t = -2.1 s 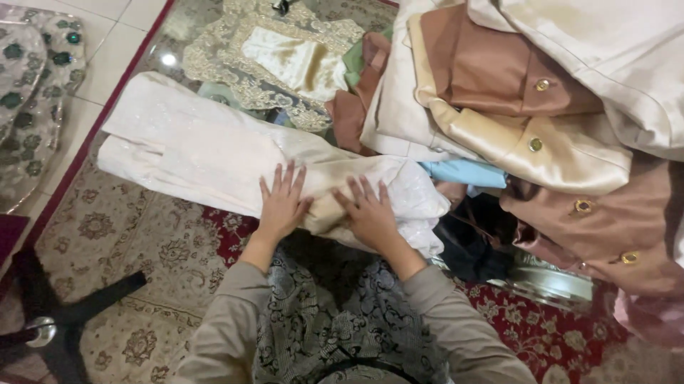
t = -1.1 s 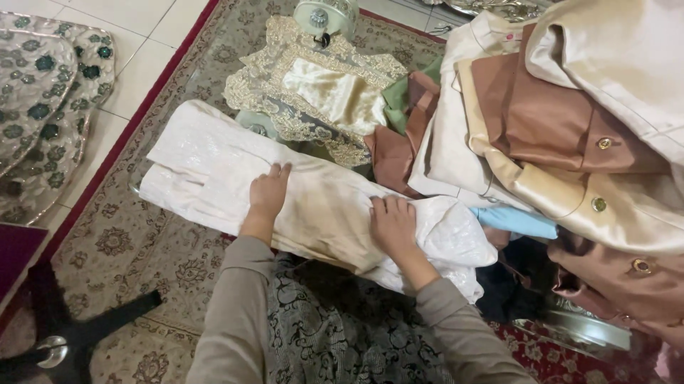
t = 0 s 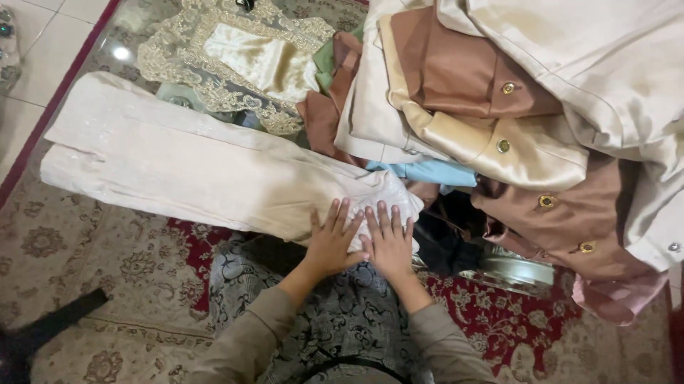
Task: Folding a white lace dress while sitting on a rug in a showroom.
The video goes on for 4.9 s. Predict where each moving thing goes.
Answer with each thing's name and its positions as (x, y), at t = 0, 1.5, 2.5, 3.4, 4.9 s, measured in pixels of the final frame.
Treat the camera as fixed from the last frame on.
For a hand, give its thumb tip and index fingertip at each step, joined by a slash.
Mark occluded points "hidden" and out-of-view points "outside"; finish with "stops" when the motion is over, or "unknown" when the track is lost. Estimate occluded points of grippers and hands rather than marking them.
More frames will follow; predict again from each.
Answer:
white lace dress: (235, 176) (231, 179) (245, 189) (255, 193) (236, 189)
left hand: (367, 247)/(360, 209) (371, 241)/(390, 219) (359, 280)/(342, 213) (343, 258)/(358, 240) (289, 247)/(287, 223)
right hand: (364, 237)/(370, 209) (400, 260)/(424, 234) (388, 210)/(379, 200) (409, 184)/(378, 167) (333, 162)/(332, 159)

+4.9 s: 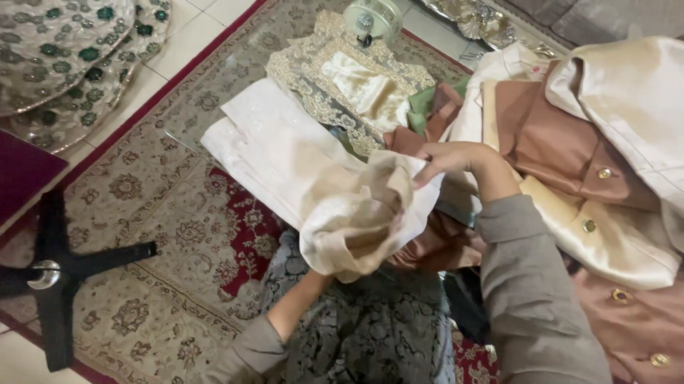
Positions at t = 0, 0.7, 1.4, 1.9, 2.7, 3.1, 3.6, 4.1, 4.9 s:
white lace dress: (321, 187) (293, 163) (291, 161) (284, 159) (291, 164) (298, 152) (301, 149) (302, 148) (303, 156)
left hand: (345, 254)/(348, 232) (257, 168)/(252, 169) (235, 147)/(244, 146) (219, 147)/(231, 149) (263, 187)/(259, 187) (226, 136)/(232, 136) (273, 156)/(254, 140) (233, 128)/(236, 132) (304, 157)/(304, 139)
right hand: (420, 190)/(416, 187) (325, 122)/(332, 120) (313, 107)/(314, 115) (308, 100)/(310, 105) (324, 183)/(332, 154) (313, 224)/(298, 200) (310, 218)/(312, 188) (318, 220)/(309, 198) (343, 186)/(350, 163)

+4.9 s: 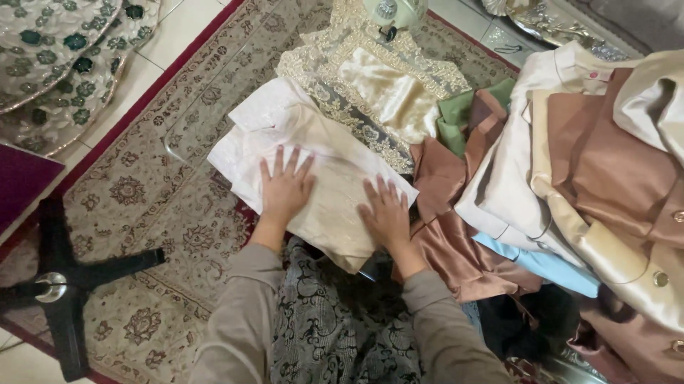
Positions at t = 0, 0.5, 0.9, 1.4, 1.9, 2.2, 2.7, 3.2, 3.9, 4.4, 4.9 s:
white lace dress: (315, 174) (312, 174) (312, 169) (321, 185) (317, 190) (313, 193) (315, 192) (322, 199) (316, 197) (310, 198) (342, 196)
left hand: (317, 177)/(316, 154) (347, 266)/(354, 246) (305, 232)/(338, 223) (319, 265)/(349, 260) (354, 231)/(356, 221) (347, 220)/(346, 212) (277, 228)/(317, 221) (296, 231)/(293, 200) (250, 168)/(246, 172) (270, 212)/(239, 209) (305, 169)/(272, 151)
right hand: (360, 206)/(367, 180) (370, 268)/(369, 254) (348, 264)/(359, 271) (365, 280)/(370, 275) (368, 278)/(374, 280) (370, 290)/(375, 290) (363, 276)/(371, 248) (371, 291)/(370, 276) (359, 286)/(368, 284) (394, 210)/(404, 187) (390, 230)/(403, 222)

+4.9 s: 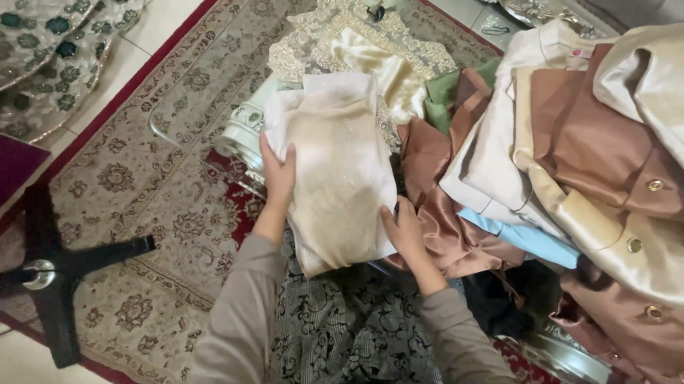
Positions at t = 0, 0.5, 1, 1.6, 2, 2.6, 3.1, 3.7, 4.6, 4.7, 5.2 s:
white lace dress: (335, 174) (325, 176) (333, 170) (334, 168) (334, 170) (333, 171) (331, 180) (332, 177) (353, 173) (352, 173) (332, 183)
left hand: (298, 146)/(266, 129) (269, 165)/(262, 164) (300, 195)/(281, 184) (300, 232)/(282, 215) (300, 256)/(288, 248) (292, 246)/(281, 235) (292, 224)/(283, 216) (293, 155)/(288, 149) (313, 135)/(308, 130) (319, 134)/(302, 125) (295, 171)/(294, 161)
right hand: (382, 208)/(395, 201) (392, 174)/(391, 180) (386, 189)/(391, 188) (386, 217)/(392, 205) (384, 236)/(378, 224) (394, 231)/(398, 212) (369, 213)/(369, 201) (360, 153)/(364, 145) (399, 174)/(386, 165) (400, 176)/(386, 164) (366, 143)/(374, 141)

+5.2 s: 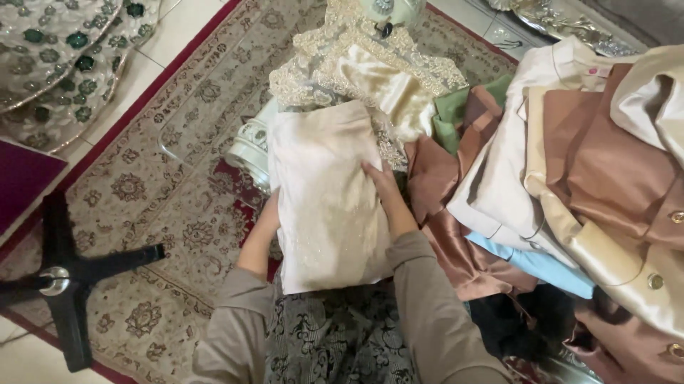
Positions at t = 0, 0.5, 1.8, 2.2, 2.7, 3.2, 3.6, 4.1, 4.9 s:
white lace dress: (329, 197) (331, 187) (327, 180) (322, 182) (327, 181) (326, 179) (325, 218) (324, 193) (327, 176)
left hand: (291, 186)/(291, 174) (276, 134)/(285, 137) (318, 143)/(314, 121) (325, 168)/(312, 141) (333, 172)/(325, 150) (330, 182)/(318, 157) (299, 221)/(282, 200) (327, 239)/(321, 213) (349, 267)/(342, 231)
right hand: (365, 158)/(374, 154) (381, 130)/(380, 135) (319, 139)/(327, 115) (335, 158)/(343, 130) (338, 169)/(343, 144) (340, 179)/(349, 151) (351, 223)/(363, 198) (346, 239)/(360, 211) (346, 252)/(351, 222)

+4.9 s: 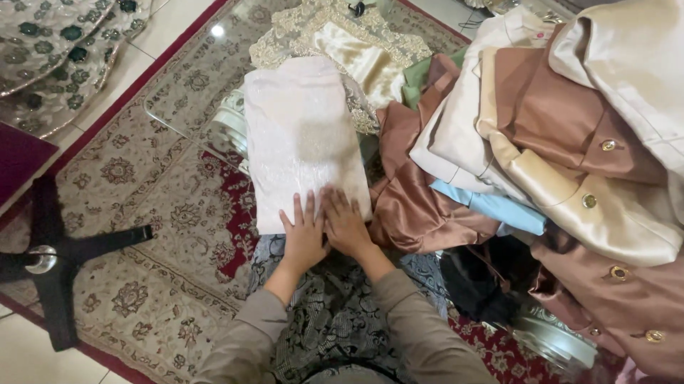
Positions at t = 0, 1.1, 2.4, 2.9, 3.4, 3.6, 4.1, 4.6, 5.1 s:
left hand: (329, 232)/(321, 197) (313, 225)/(320, 198) (306, 187)/(291, 162) (301, 155)/(287, 132) (309, 129)/(302, 106) (302, 115)/(292, 96) (297, 98)/(288, 79) (267, 87)/(251, 79) (261, 71)/(257, 72)
right hand: (326, 219)/(330, 191) (333, 233)/(335, 194) (318, 189)/(322, 161) (309, 157)/(309, 131) (309, 119)/(308, 95) (310, 115)/(319, 89) (317, 97)/(327, 75) (315, 88)/(325, 69) (334, 75)/(341, 80)

